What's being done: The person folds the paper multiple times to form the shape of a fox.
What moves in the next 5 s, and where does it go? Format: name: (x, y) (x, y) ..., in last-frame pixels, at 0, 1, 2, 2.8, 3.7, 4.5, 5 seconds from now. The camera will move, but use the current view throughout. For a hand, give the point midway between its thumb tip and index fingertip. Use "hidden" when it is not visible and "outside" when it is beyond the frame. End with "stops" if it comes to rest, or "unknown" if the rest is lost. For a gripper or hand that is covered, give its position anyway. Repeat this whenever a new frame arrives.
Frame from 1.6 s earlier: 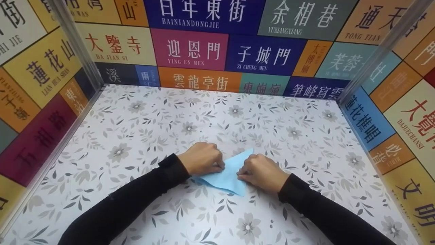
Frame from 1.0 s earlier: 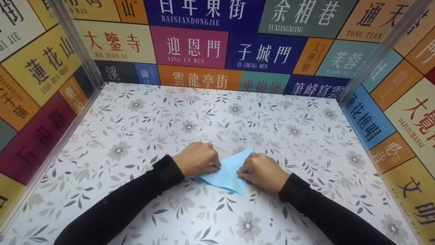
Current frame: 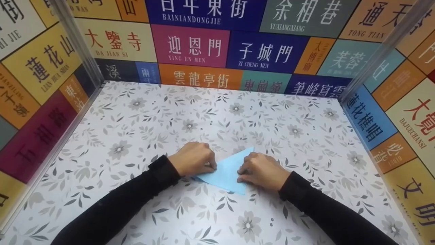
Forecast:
left hand: (219, 166) (218, 167) (209, 169) (203, 172) (201, 171) (209, 167) (218, 162)

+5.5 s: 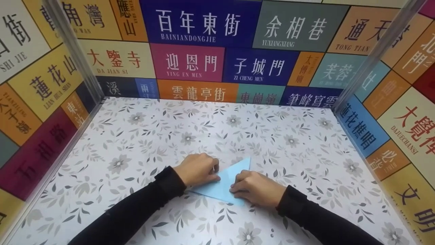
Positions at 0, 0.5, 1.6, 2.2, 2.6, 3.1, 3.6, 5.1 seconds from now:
light blue origami paper: (226, 183) (227, 183) (227, 183) (227, 182) (227, 177) (225, 160) (223, 154) (223, 151)
left hand: (222, 172) (224, 169) (227, 168) (228, 167) (227, 161) (229, 148) (232, 141) (231, 139)
right hand: (236, 191) (236, 191) (236, 191) (238, 189) (241, 173) (242, 146) (235, 143) (237, 141)

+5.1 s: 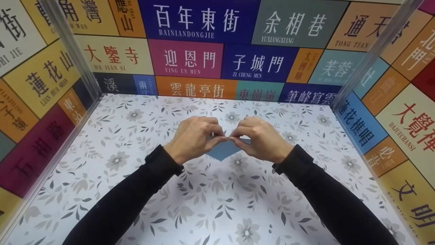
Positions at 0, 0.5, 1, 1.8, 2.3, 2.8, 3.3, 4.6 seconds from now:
light blue origami paper: (222, 148) (213, 143) (213, 143) (202, 139) (203, 141) (206, 142) (212, 143) (221, 149)
left hand: (230, 136) (216, 131) (216, 132) (202, 128) (204, 131) (208, 132) (214, 134) (225, 139)
right hand: (236, 137) (249, 135) (249, 135) (267, 131) (265, 129) (261, 125) (252, 124) (236, 139)

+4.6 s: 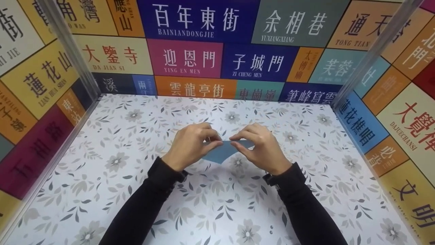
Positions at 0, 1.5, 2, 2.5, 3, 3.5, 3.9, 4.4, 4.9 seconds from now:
light blue origami paper: (222, 150) (224, 153) (224, 153) (225, 150) (225, 149) (229, 144) (234, 142) (240, 140) (240, 140)
left hand: (226, 140) (228, 142) (228, 143) (222, 139) (220, 138) (212, 134) (205, 129) (195, 124) (197, 123)
right hand: (236, 139) (234, 142) (233, 143) (239, 142) (239, 141) (247, 137) (251, 135) (258, 132) (259, 131)

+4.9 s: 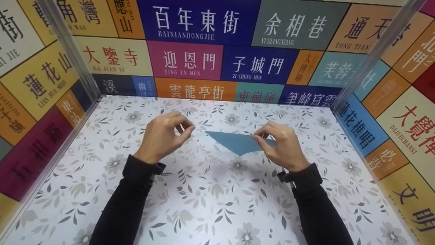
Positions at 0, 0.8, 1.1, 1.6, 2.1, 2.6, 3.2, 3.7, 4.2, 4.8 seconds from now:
light blue origami paper: (240, 142) (235, 145) (235, 147) (230, 150) (229, 153) (228, 155) (228, 156) (227, 158) (225, 167) (222, 171)
left hand: (196, 125) (205, 129) (209, 132) (218, 140) (221, 142) (220, 143) (215, 142) (212, 143) (208, 150) (204, 154)
right hand: (258, 134) (253, 138) (251, 139) (248, 142) (245, 144) (243, 145) (250, 143) (256, 143) (254, 152) (253, 156)

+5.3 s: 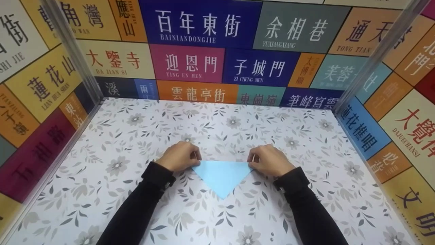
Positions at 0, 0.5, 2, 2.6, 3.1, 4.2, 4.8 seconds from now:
left hand: (204, 159) (204, 160) (222, 179) (219, 180) (220, 183) (215, 173) (215, 172)
right hand: (254, 161) (254, 161) (236, 171) (233, 180) (232, 186) (229, 189) (228, 187)

